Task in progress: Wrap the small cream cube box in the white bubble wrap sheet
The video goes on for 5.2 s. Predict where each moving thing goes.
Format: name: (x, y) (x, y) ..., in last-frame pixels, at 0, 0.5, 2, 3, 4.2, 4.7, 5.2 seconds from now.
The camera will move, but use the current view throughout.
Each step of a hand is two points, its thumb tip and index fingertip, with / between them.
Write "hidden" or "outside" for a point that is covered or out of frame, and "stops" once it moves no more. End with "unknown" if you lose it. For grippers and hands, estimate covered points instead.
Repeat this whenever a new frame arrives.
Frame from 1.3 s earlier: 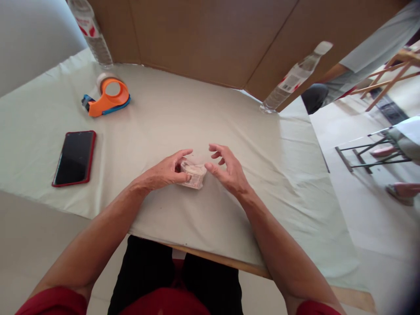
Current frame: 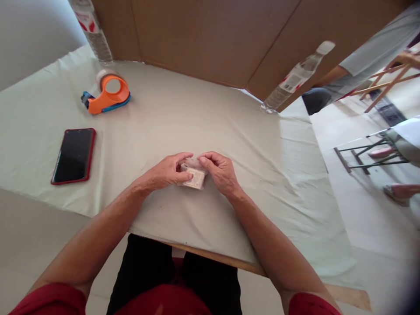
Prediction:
small cream cube box: (195, 178) (193, 174) (191, 172) (191, 172) (191, 172) (191, 172) (197, 166)
left hand: (192, 176)/(194, 156) (194, 172)/(197, 166) (180, 164)/(182, 152) (153, 209)/(151, 185) (142, 192)/(145, 185) (188, 149)/(189, 146) (185, 148)/(189, 142)
right hand: (200, 158)/(198, 161) (197, 163)/(193, 167) (267, 223)/(264, 225) (368, 281)/(348, 262) (339, 243)/(335, 234) (196, 189)/(194, 147) (204, 175)/(204, 150)

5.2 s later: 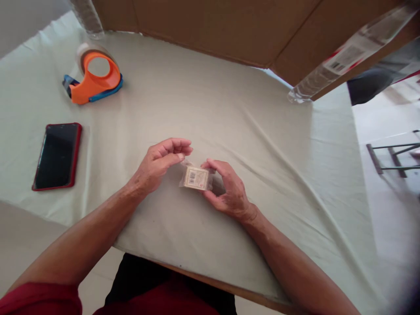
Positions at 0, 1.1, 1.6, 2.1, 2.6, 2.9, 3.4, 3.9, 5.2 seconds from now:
small cream cube box: (196, 179) (202, 171) (201, 173) (200, 175) (204, 178) (202, 173) (200, 171) (200, 175) (200, 176)
white bubble wrap sheet: (196, 178) (202, 171) (202, 173) (200, 175) (204, 178) (203, 173) (199, 172) (199, 174) (214, 169)
left hand: (183, 155)/(188, 145) (187, 168)/(193, 149) (193, 181)/(200, 150) (196, 183)/(206, 149) (196, 185)/(209, 148) (194, 180)/(198, 143) (195, 181)/(199, 143) (195, 184)/(205, 143) (189, 163)/(195, 152)
right hand: (205, 186)/(206, 161) (214, 182)/(216, 155) (205, 180)/(210, 164) (207, 176)/(206, 174) (219, 171)/(215, 171) (217, 171)/(209, 168) (210, 167)/(203, 170) (211, 154)/(208, 159) (233, 153)/(231, 158)

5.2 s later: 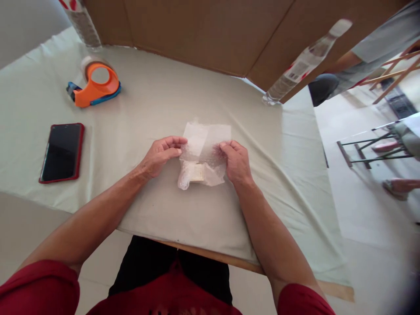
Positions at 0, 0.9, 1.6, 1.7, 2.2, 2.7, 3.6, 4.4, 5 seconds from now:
small cream cube box: (196, 173) (196, 173) (196, 173) (196, 173) (234, 159) (255, 176) (255, 176) (229, 163) (190, 166)
white bubble wrap sheet: (204, 156) (196, 158) (192, 164) (192, 164) (193, 165) (190, 164) (188, 162) (187, 170) (186, 172)
left hand: (184, 151)/(187, 143) (166, 139)/(163, 133) (177, 163)/(183, 162) (177, 162)/(186, 154) (190, 194)/(198, 151) (192, 195)/(198, 155) (184, 182)/(189, 150) (175, 168)/(179, 155) (171, 165)/(182, 146)
right hand: (219, 143)/(218, 147) (226, 141)/(230, 136) (205, 218)/(200, 213) (206, 199)/(203, 198) (230, 167)/(237, 152) (199, 191)/(195, 164) (195, 190)/(200, 160) (222, 175)/(230, 152) (189, 173)/(187, 155)

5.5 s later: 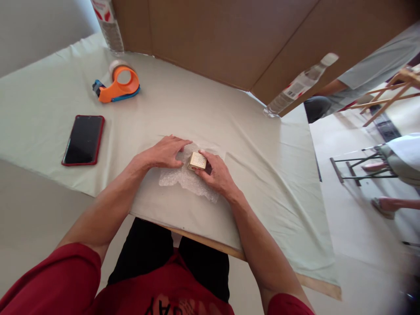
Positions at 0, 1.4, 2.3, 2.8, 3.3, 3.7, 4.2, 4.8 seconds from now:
white bubble wrap sheet: (193, 169) (198, 169) (204, 147) (202, 148) stops
left hand: (180, 161)/(192, 144) (184, 184)/(189, 180) (199, 157)/(196, 160) (198, 157)/(197, 160) (199, 159)/(197, 161) (199, 159)/(197, 161) (183, 162)/(187, 147) (179, 159)/(177, 156)
right hand: (195, 170)/(196, 152) (211, 141)/(205, 130) (209, 161)/(212, 163) (207, 160)/(211, 163) (208, 161)/(211, 163) (202, 168)/(199, 168) (199, 169)/(193, 166) (200, 169)/(194, 166)

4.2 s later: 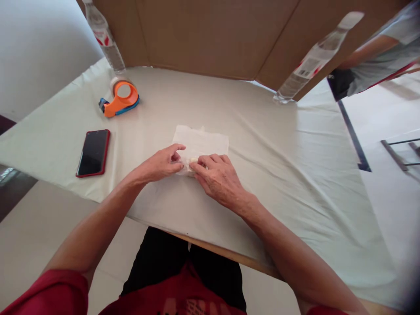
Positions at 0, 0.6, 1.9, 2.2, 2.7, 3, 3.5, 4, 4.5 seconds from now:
small cream cube box: (192, 166) (192, 166) hidden hidden (202, 169) (200, 169) (205, 169) (206, 173) hidden
white bubble wrap sheet: (199, 151) (199, 151) (204, 151) (208, 150) (209, 152) (208, 157) (209, 157) (207, 158) (201, 154)
left hand: (181, 164)/(186, 149) (176, 162)/(175, 160) (187, 158)/(179, 157) (193, 161)/(193, 160) (192, 167)/(198, 165) (191, 168)/(202, 163) (191, 170)/(201, 163) (197, 174)/(203, 171) (198, 174)/(203, 173)
right hand: (198, 171)/(192, 168) (199, 170)/(193, 168) (191, 172)/(189, 162) (196, 174)/(193, 157) (213, 165)/(201, 157) (229, 170)/(233, 161) (215, 166)/(229, 153) (213, 170)/(219, 151) (204, 163)/(211, 149)

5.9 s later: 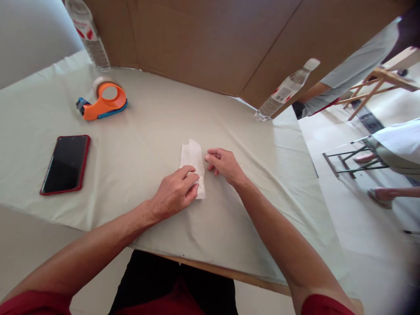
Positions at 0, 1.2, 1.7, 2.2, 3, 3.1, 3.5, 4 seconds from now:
white bubble wrap sheet: (193, 167) (197, 171) (196, 188) (194, 189) (190, 178) stops
left hand: (194, 183)/(198, 181) (189, 179)/(186, 174) (193, 183)/(192, 175) (185, 189)/(192, 179) (192, 184)/(188, 171) (190, 184)/(186, 159) (187, 178)/(183, 161) (188, 185)/(188, 162)
right hand: (205, 157)/(206, 154) (202, 159)/(202, 160) (205, 195)/(197, 193) (200, 192)/(194, 190) (190, 186)/(193, 158) (190, 184)/(195, 157) (195, 180)/(200, 166) (189, 185)/(193, 169)

